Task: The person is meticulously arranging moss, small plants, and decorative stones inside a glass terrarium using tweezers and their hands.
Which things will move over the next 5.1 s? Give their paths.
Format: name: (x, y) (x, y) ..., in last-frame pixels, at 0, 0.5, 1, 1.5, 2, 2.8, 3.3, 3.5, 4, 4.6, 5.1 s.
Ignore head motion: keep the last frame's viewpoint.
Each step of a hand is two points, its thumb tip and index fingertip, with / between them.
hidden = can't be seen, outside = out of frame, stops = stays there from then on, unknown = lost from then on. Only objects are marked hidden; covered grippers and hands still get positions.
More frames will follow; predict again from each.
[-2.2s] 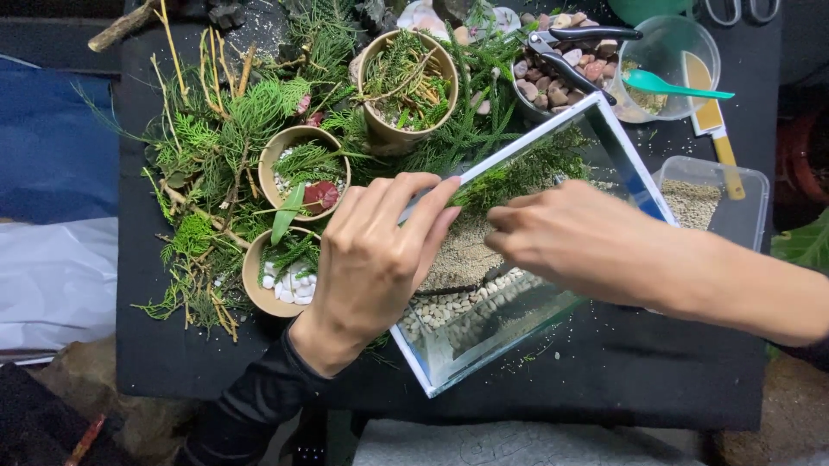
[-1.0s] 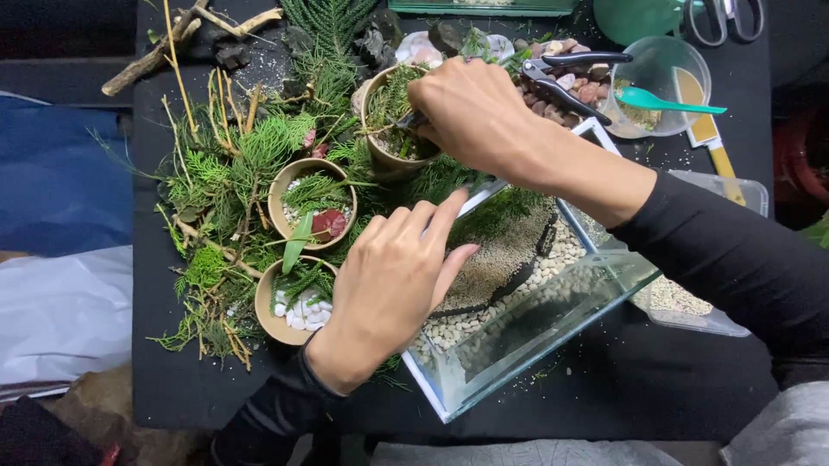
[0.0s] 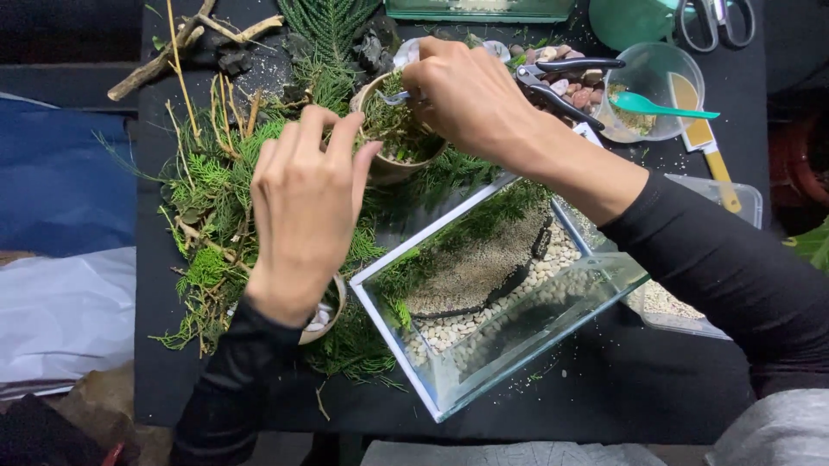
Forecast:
curved metal tweezers: (399, 96) (392, 75) (397, 82) (397, 76) (383, 64) (314, 116) (305, 125) (335, 64) (423, 92) (411, 86) (419, 74)
long thin green stem: (373, 131) (365, 133) (329, 139) (330, 185) (314, 196) (301, 190) (317, 188) (324, 187) (343, 185) stops
dark green conifer sprig: hidden hidden hidden hidden (388, 115) (310, 176) (309, 187) (312, 173) stops
left hand: (374, 148)/(357, 120) (357, 147)/(344, 138) (312, 164)/(301, 151) (301, 202)/(294, 194) (290, 221)/(282, 216) (277, 223)/(266, 209) (281, 222)/(263, 205) (282, 217)/(259, 198) (338, 191)/(319, 170) (362, 178)/(346, 154) (370, 155)/(361, 128)
right hand: (425, 109)/(423, 98) (401, 104)/(394, 79) (407, 102)/(388, 84) (392, 101)/(387, 69) (379, 99)/(383, 58) (316, 141)/(303, 121) (316, 138)/(310, 135) (351, 92)/(341, 80) (427, 114)/(441, 97) (426, 98)/(437, 98) (430, 94)/(430, 81)

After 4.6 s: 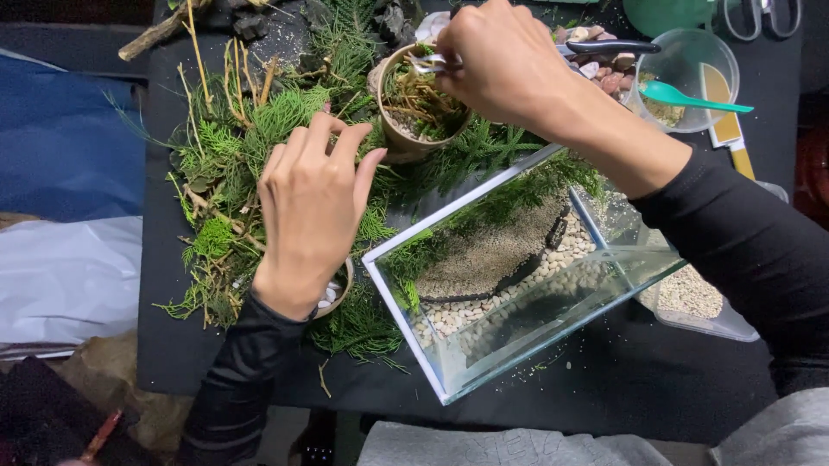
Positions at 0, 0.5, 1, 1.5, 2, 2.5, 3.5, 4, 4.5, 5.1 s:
curved metal tweezers: (434, 62) (443, 50) (428, 63) (435, 55) (441, 49) (501, 134) (592, 214) (590, 202) hidden hidden
short yellow-green stem: hidden hidden hidden hidden hidden (461, 138) (520, 183) (520, 187) hidden hidden
left hand: (379, 155)/(364, 129) (388, 132)/(380, 103) (394, 117)/(394, 84) (385, 122)/(382, 81) (403, 120)/(392, 86) (463, 158)/(452, 149) (502, 179)/(493, 180) (506, 193)/(490, 174) (458, 252)/(474, 254) (451, 281)/(467, 281)
right hand: (449, 76)/(460, 77) (453, 72)/(454, 58) (438, 77)/(434, 72) (434, 74)/(448, 64) (436, 74)/(452, 62) (487, 147)/(510, 131) (567, 220)/(552, 181) (588, 214)/(560, 184) (533, 262)/(542, 253) (522, 260)/(540, 262)

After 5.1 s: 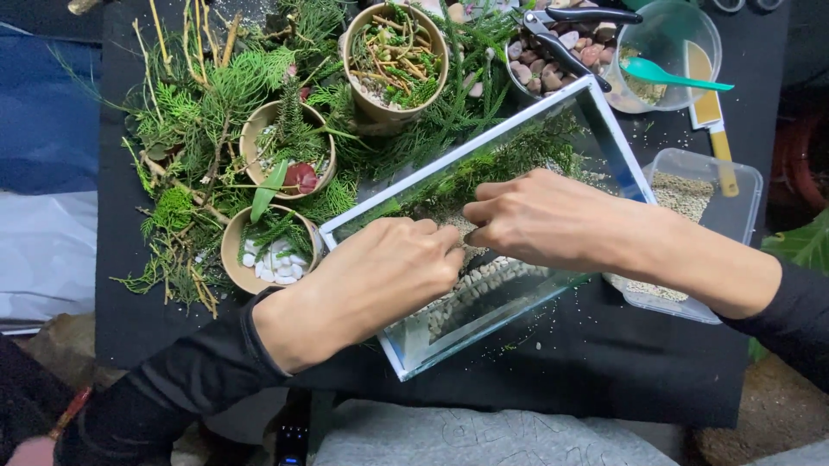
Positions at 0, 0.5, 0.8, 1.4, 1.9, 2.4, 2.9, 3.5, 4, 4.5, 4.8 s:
curved metal tweezers: hidden hidden hidden hidden hidden hidden hidden hidden outside (357, 26) outside
left hand: (422, 255)/(438, 256) (421, 259)/(424, 274) (419, 263)/(419, 276) (422, 266)/(418, 275) (421, 266)/(416, 277) (424, 265)/(415, 276) (421, 262)/(419, 274) (426, 209)/(397, 192) (445, 192)/(401, 193) (444, 186)/(403, 193) (441, 185)/(408, 186)
right hand: (497, 236)/(515, 239) (495, 234)/(482, 244) (495, 237)/(479, 245) (489, 243)/(482, 246) (481, 239)/(485, 246) (473, 235)/(485, 244) (489, 233)/(495, 238) (555, 106)/(526, 99) (402, 8)/(411, 19) (394, 24)/(398, 24) (377, 13)/(368, 4)

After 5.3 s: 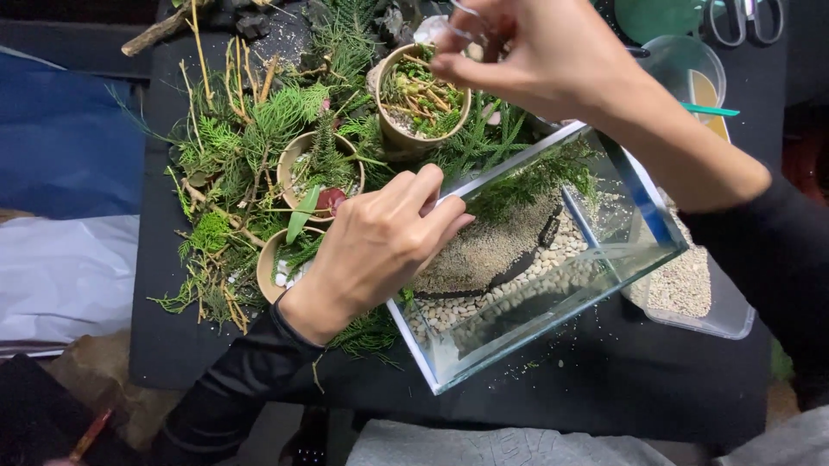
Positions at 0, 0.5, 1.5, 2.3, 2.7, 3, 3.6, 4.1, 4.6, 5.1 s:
curved metal tweezers: (469, 28) (580, 191) (596, 188) (588, 234) (585, 234) (586, 235) (584, 237) hidden hidden hidden
thin tan twig: hidden (498, 220) (510, 221) (513, 221) (514, 223) (515, 224) (515, 229) hidden hidden hidden
left hand: (465, 216)/(438, 208) (506, 242)/(472, 222) (486, 225)/(469, 234) (484, 224)/(465, 234) (485, 223)/(461, 238) (485, 225)/(465, 235) (496, 238)/(475, 229) (485, 240)/(486, 218) (445, 272)/(458, 279) (448, 281)/(444, 295)
right hand: (431, 68)/(458, 73) (511, 224)/(514, 211) (550, 242)/(541, 183) (557, 247)/(540, 210) (557, 249)/(540, 211) (555, 248)/(539, 212) (561, 249)/(541, 219) (532, 263)/(515, 249) (506, 258)/(513, 264) (508, 262)/(521, 268)

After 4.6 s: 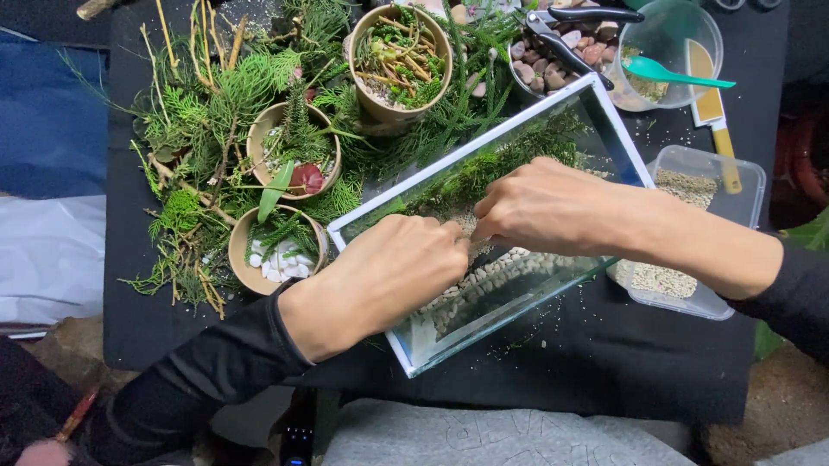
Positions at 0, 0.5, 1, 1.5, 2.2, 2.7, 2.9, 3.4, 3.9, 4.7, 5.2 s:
curved metal tweezers: hidden hidden hidden hidden hidden hidden hidden hidden hidden (487, 17) (412, 30)
left hand: (429, 250)/(443, 257) (433, 260)/(429, 273) (431, 262)/(427, 275) (430, 263)/(426, 276) (430, 266)/(428, 273) (432, 263)/(433, 269) (434, 261)/(433, 268) (435, 262)/(429, 270) (437, 260)/(430, 270) (498, 238)/(473, 231) (500, 238)/(472, 224)
right hand: (494, 235)/(501, 242) (496, 239)/(509, 245) (495, 240)/(511, 247) (493, 243)/(503, 246) (490, 224)/(489, 237) (484, 225)/(490, 235) (484, 224)/(488, 233) (496, 235)/(484, 231) (537, 235)/(538, 225) (489, 43)/(478, 9) (420, 54)/(421, 35)

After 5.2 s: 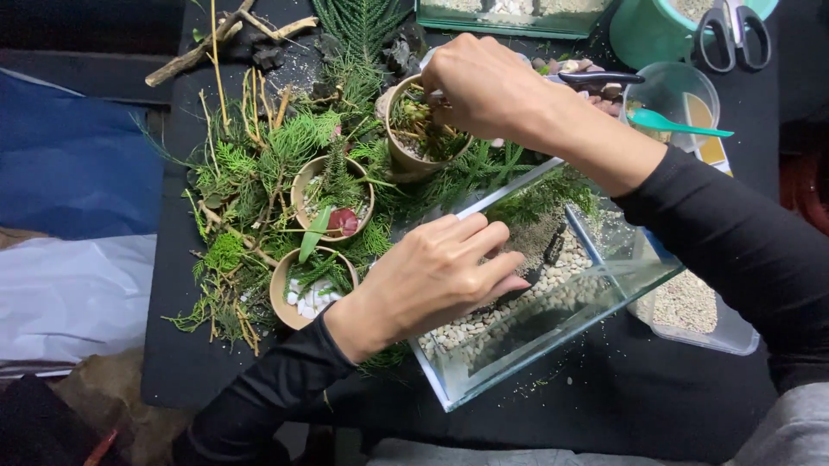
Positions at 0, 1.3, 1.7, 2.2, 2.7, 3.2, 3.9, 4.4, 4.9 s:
curved metal tweezers: (435, 95) (421, 91) (434, 84) (466, 97) (544, 121) (562, 209) (580, 240) (581, 236) hidden
left hand: (524, 278)/(497, 266) (523, 271)/(501, 261) (522, 269)/(496, 261) (522, 272)/(498, 260) (506, 238)/(492, 223) (508, 234)/(493, 222) (496, 229)/(487, 229) (494, 229)/(488, 229) (519, 256)/(499, 234)
right hand: (442, 114)/(443, 98) (429, 116)/(437, 115) (429, 113)/(433, 107) (477, 139)/(450, 105) (521, 166)/(525, 163) (527, 230)/(520, 219) (566, 257)/(544, 223) (569, 250)/(544, 220) (561, 261)/(540, 254)

